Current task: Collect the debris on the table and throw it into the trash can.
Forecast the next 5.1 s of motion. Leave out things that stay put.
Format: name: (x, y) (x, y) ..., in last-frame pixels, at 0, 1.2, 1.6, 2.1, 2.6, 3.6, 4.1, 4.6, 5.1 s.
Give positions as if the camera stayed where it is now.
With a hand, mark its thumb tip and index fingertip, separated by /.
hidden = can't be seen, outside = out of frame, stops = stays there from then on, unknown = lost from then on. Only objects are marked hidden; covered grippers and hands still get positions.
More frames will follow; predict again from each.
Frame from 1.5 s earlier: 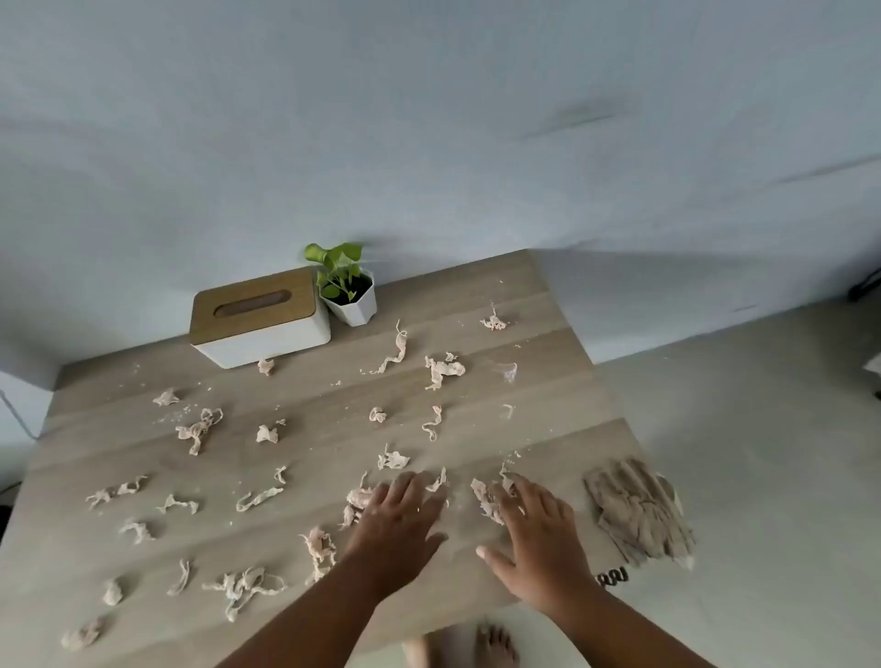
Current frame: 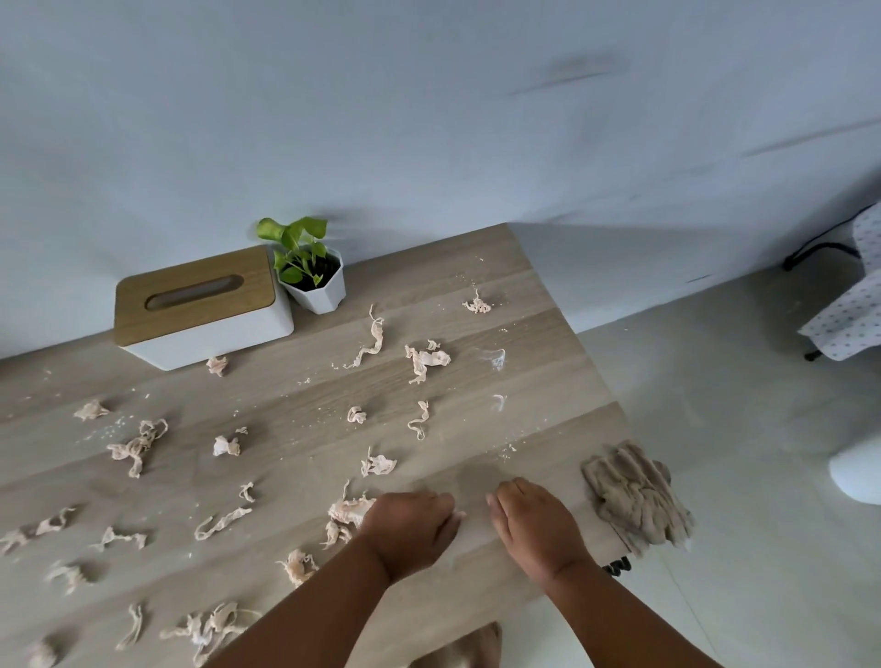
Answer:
left hand: (458, 517)/(434, 525) (397, 493)/(383, 504) (413, 550)/(390, 519) (384, 502)/(386, 474) (365, 453)/(359, 453) (359, 426)/(350, 426) (337, 408)/(337, 410) (328, 400)/(330, 398) (362, 402)/(344, 402)
right hand: (493, 506)/(506, 516) (498, 494)/(506, 494) (480, 494)/(490, 497) (473, 481)/(483, 484) (437, 435)/(443, 437) (434, 432)/(442, 424) (447, 388)/(448, 386) (453, 378)/(448, 378) (435, 364)/(441, 363)

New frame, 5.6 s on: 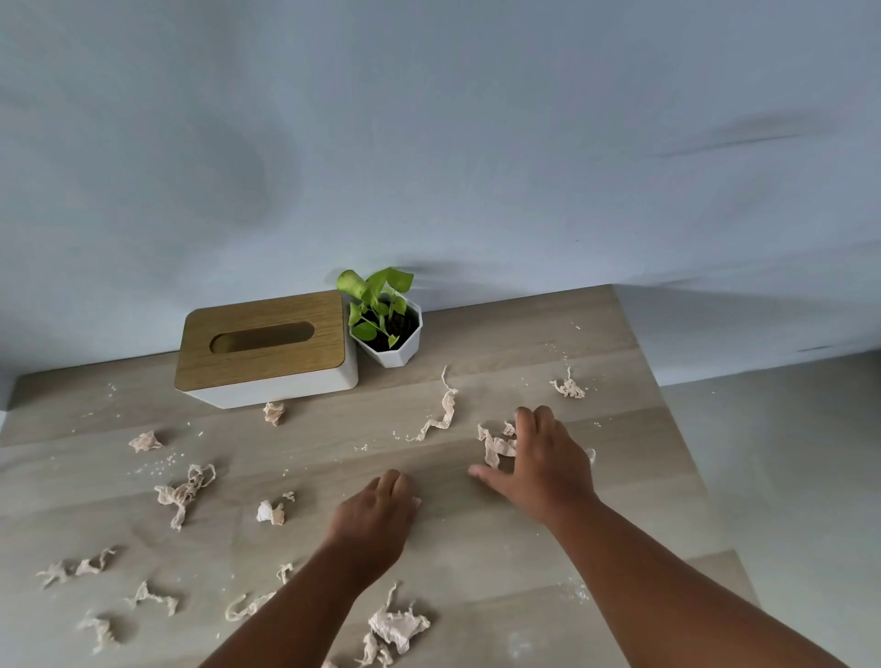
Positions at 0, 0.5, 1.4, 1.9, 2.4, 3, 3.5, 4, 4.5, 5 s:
long twisted paper strip: (446, 408) (446, 408) (446, 408) (446, 408) (446, 408) (442, 406) (434, 431) (405, 480) hidden hidden
left hand: (413, 500)/(399, 503) (403, 491)/(398, 489) (433, 450)/(411, 471) (438, 431)/(436, 427) (456, 421)/(435, 409) (439, 416)/(432, 432) (414, 448)/(419, 431) (388, 483)/(379, 501) (334, 545)/(348, 531) outside
right hand: (472, 471)/(518, 429) (498, 463)/(506, 458) (567, 443)/(572, 445) (589, 411)/(598, 415) (562, 397)/(585, 384) (573, 392)/(577, 391) (573, 411)/(566, 407) (574, 450)/(554, 433) (512, 537)/(490, 514) (364, 664)/(406, 602)

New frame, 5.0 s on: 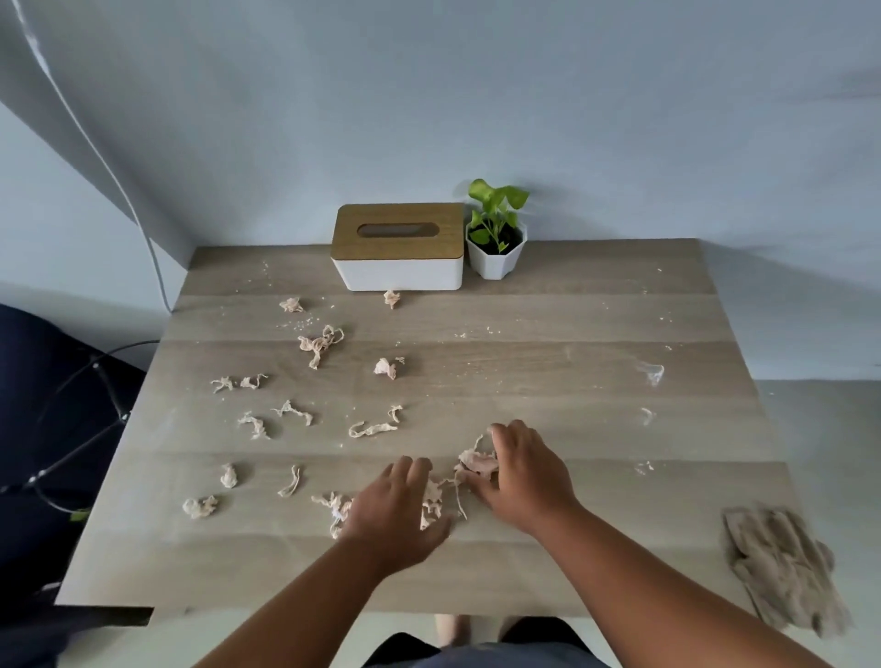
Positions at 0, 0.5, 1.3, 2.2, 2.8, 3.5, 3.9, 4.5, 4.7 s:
large crumpled paper clump: (478, 461) (458, 462) (536, 430) (671, 539) (806, 648) outside outside outside outside
stringy paper clump: (435, 500) (444, 501) (442, 480) (523, 466) (695, 559) outside outside outside outside
left hand: (450, 517)/(426, 479) (424, 555)/(421, 524) (435, 469)/(428, 466) (523, 421)/(533, 435) (728, 496)/(700, 533) outside outside outside outside
right hand: (462, 472)/(493, 445) (457, 473)/(477, 464) (539, 439)/(539, 439) (665, 514)/(652, 514) (822, 634)/(806, 641) outside outside outside outside

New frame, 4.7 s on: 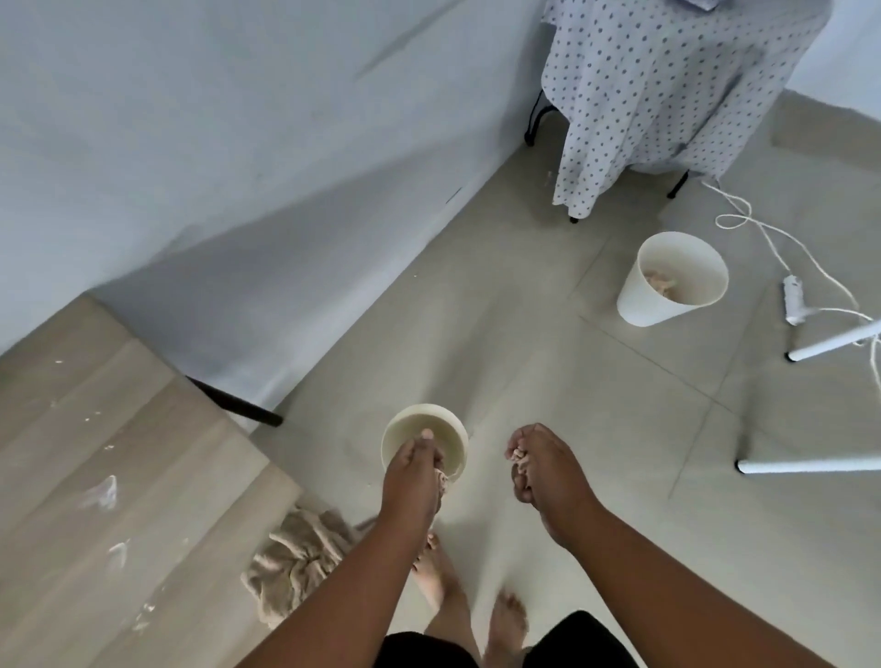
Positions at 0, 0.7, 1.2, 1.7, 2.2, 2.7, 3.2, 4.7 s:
large crumpled paper clump: (519, 461) (477, 428) (454, 441) (446, 437) (435, 438) (435, 438) (435, 438) hidden
stringy paper clump: (440, 479) (445, 435) (430, 453) (420, 453) (426, 441) (426, 441) (426, 441) hidden
left hand: (426, 437)/(438, 460) (422, 419)/(437, 429) (422, 459)/(426, 451) (418, 457)/(398, 452) (405, 445)/(401, 444) (406, 441)/(407, 440) (430, 437)/(429, 427) outside
right hand: (524, 454)/(512, 451) (481, 421)/(473, 420) (457, 436)/(451, 434) (447, 444)/(447, 433) (448, 433)/(452, 423) (452, 435)/(455, 426) (468, 414)/(462, 401) outside

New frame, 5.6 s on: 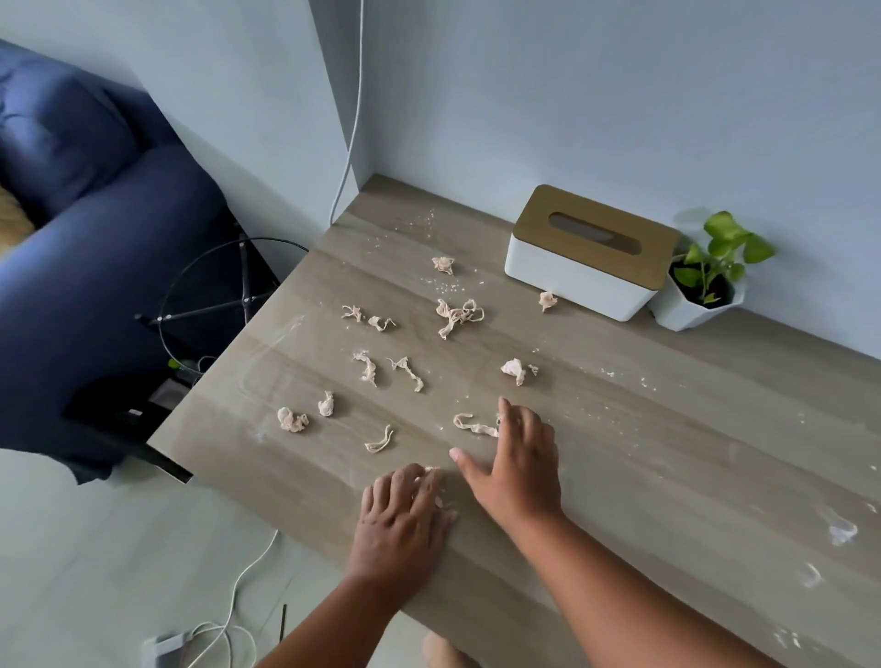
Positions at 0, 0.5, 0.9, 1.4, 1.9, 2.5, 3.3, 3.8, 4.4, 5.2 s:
long twisted paper scrap: (476, 426) (454, 420) (468, 445) hidden hidden hidden hidden hidden hidden hidden
crumpled paper wad: (516, 370) (516, 370) (516, 370) (516, 370) (516, 370) (516, 370) (534, 356) hidden hidden hidden
small paper wad: (548, 300) (548, 300) (548, 300) (548, 300) (548, 300) (548, 300) (523, 311) hidden hidden hidden
left hand: (451, 510)/(435, 475) (438, 477)/(430, 479) (456, 478)/(414, 487) (453, 408)/(438, 410) (475, 358)/(462, 363) (540, 303)/(545, 283) (521, 310)/(517, 309) (467, 293)/(459, 301) (440, 254)/(435, 249) (431, 255)/(426, 252)
right hand: (459, 451)/(509, 405) (453, 409)/(474, 424) (453, 416)/(490, 436) (535, 399)/(564, 430) (535, 386)/(566, 413) (489, 370)/(539, 360) (541, 388)/(539, 360) (523, 368)/(517, 366) (460, 310)/(483, 317) (485, 336)/(485, 326)

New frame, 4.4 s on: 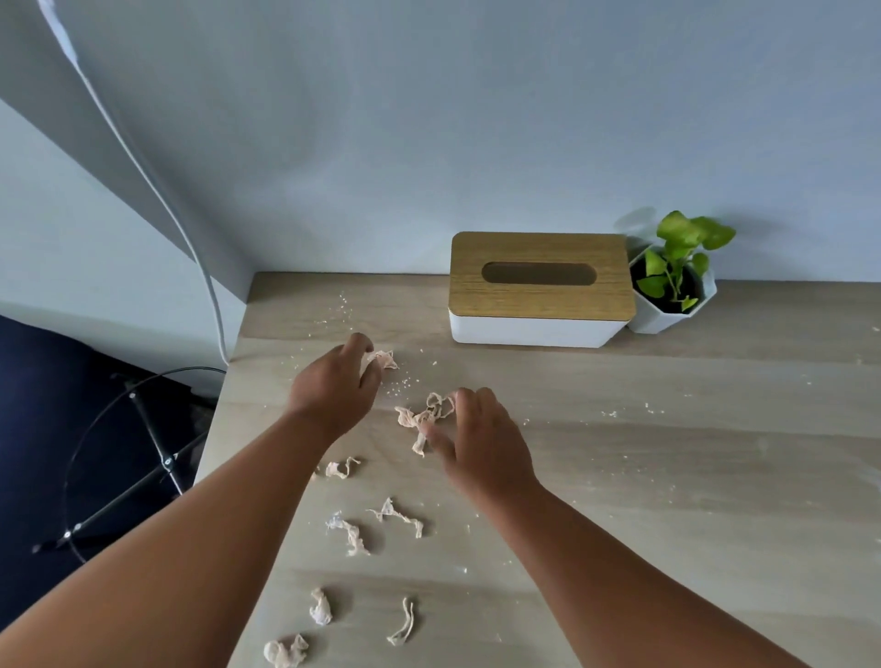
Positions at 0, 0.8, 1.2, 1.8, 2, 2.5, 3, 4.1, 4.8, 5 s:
looped paper clump: (424, 417) (440, 415) (485, 486) hidden hidden hidden hidden hidden hidden hidden
twisted paper strip: (399, 516) (399, 516) (399, 516) (399, 516) (399, 516) (399, 516) (399, 499) hidden hidden hidden
thin curved paper strip: (405, 623) (405, 623) (405, 623) (405, 623) (405, 623) (405, 623) (405, 623) (403, 628) (405, 582) (406, 569)
left hand: (376, 357)/(367, 352) (364, 360)/(358, 360) (373, 405)/(360, 430) (301, 496)/(318, 502) (282, 497)/(273, 523) (302, 479)/(297, 449) (289, 461)/(279, 460) (346, 477)/(336, 463) (284, 500)/(290, 499) (260, 537)/(250, 557)
right hand: (428, 423)/(455, 409) (467, 432)/(461, 418) (485, 483)/(492, 498) (482, 538)/(472, 522) (480, 547)/(453, 537) (393, 528)/(410, 508) (424, 522)/(412, 503) (400, 598)/(426, 593) (453, 667)/(423, 619) (410, 575)/(410, 568)

